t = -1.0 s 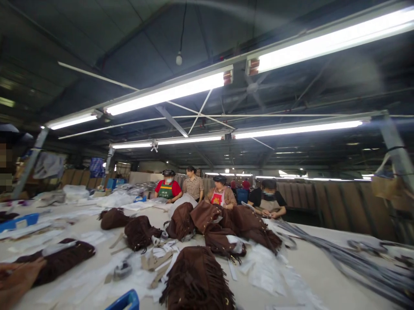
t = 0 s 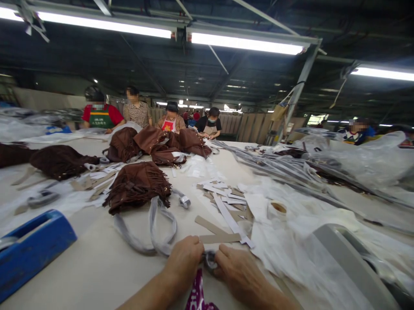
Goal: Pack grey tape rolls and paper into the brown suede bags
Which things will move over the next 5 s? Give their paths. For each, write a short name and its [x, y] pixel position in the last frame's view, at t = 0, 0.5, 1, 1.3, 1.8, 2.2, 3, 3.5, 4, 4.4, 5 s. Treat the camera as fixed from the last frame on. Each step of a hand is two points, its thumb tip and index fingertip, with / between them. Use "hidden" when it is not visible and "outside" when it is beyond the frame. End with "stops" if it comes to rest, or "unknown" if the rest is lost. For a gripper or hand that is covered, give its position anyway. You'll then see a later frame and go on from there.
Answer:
long grey tape strap: [163, 245] [162, 247] [161, 244] [160, 247] [164, 245] [166, 247] [165, 248] [167, 245] [169, 240] stops
left hand: [199, 257]/[202, 262] [206, 264]/[206, 259] [197, 268]/[203, 268] [201, 275]/[208, 272] [203, 264]/[211, 273] [202, 267]/[214, 256] [199, 275]/[205, 275] [194, 270]/[205, 267] [198, 262]/[202, 267] [193, 258]/[198, 260] [191, 254]/[199, 250]

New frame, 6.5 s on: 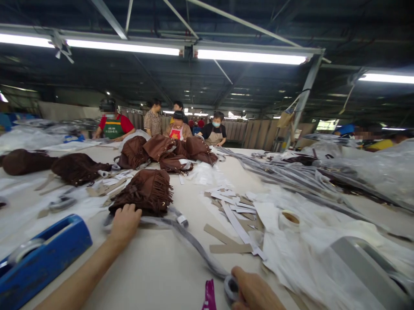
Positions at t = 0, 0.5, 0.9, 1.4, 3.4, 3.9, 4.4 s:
long grey tape strap: [199, 250] [224, 281] [190, 277] [179, 279] hidden hidden [184, 260]
left hand: [135, 215]/[140, 214] [222, 279]/[221, 282] [216, 277]/[220, 281] [222, 283]/[228, 276] [215, 227]/[214, 223] unknown
right hand: [247, 307]/[236, 292] outside/[236, 283] [236, 289]/[229, 258] [237, 284]/[231, 243] unknown

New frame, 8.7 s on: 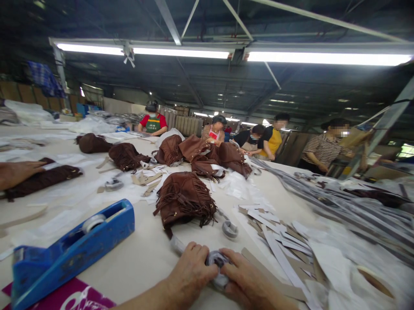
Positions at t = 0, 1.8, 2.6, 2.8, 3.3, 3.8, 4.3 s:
long grey tape strap: [217, 267] [191, 244] [174, 234] [174, 231] [177, 234] [175, 239] [172, 241]
left hand: [213, 277]/[212, 275] [188, 230]/[190, 233] [177, 241]/[172, 252] [181, 244]/[180, 248] [182, 246]/[183, 247] [182, 253]/[179, 258] [181, 246]/[176, 251]
right hand: [234, 286]/[220, 279] [194, 221]/[203, 239] [171, 252]/[173, 253] [176, 257]/[176, 250] [187, 245]/[182, 246] [178, 239]/[180, 212] [175, 231]/[179, 217]

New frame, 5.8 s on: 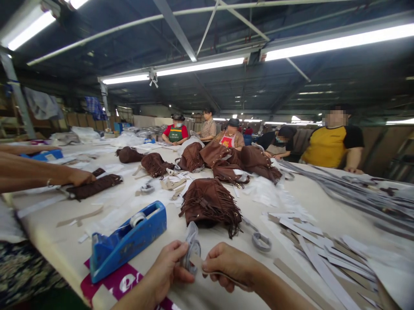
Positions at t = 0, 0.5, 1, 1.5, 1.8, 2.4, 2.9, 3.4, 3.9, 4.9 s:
long grey tape strap: [191, 249] [191, 249] [192, 247] [193, 246] [191, 242] [192, 241] [191, 242] [190, 243] [179, 254] [183, 254]
grey-brown paper strip: [223, 276] [218, 268] [206, 268] [190, 257] [178, 244] [179, 244] [195, 263] [181, 239] [182, 241] [188, 246]
left hand: [192, 241]/[191, 252] [192, 243]/[190, 252] [193, 244]/[189, 250] [193, 250]/[181, 236] [190, 245]/[166, 236] [191, 243]/[178, 239] [192, 246]/[190, 248] [190, 253]/[188, 251] [180, 260]/[187, 253] [184, 262]/[191, 255]
right hand: [205, 270]/[209, 276] [205, 268]/[208, 272] [202, 268]/[198, 262] [191, 259]/[190, 257] [188, 247]/[197, 246] [191, 246]/[193, 243] [201, 244]/[199, 242] [197, 244]/[196, 251] [187, 247]/[189, 251] [190, 253]/[186, 252]

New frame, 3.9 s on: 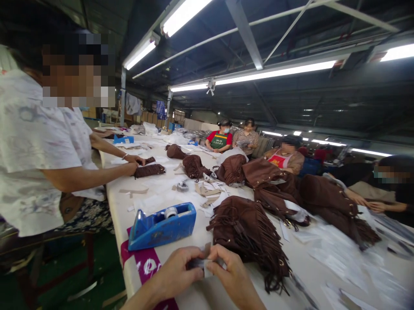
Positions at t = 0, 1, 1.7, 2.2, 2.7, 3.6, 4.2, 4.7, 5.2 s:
grey-brown paper strip: [207, 256] [211, 264] [210, 278] hidden hidden [204, 268] [203, 277] [204, 277] [205, 271]
left hand: [200, 275]/[209, 272] [203, 278]/[211, 276] [204, 288]/[208, 280] unknown
right hand: [209, 264]/[211, 270] [211, 272]/[207, 269] [209, 273]/[206, 280] unknown

